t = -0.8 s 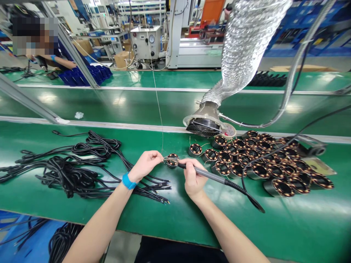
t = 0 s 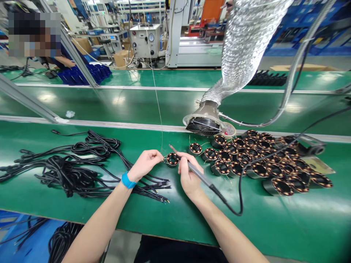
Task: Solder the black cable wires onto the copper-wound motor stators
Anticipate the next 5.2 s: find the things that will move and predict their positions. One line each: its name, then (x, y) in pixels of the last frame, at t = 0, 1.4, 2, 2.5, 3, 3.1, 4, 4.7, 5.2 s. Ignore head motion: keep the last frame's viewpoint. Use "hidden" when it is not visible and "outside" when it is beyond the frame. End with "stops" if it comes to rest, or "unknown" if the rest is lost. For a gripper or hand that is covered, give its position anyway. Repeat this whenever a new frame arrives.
grey soldering iron: hidden (176, 168) (178, 165) (191, 172) (203, 188) (202, 188) (206, 182) stops

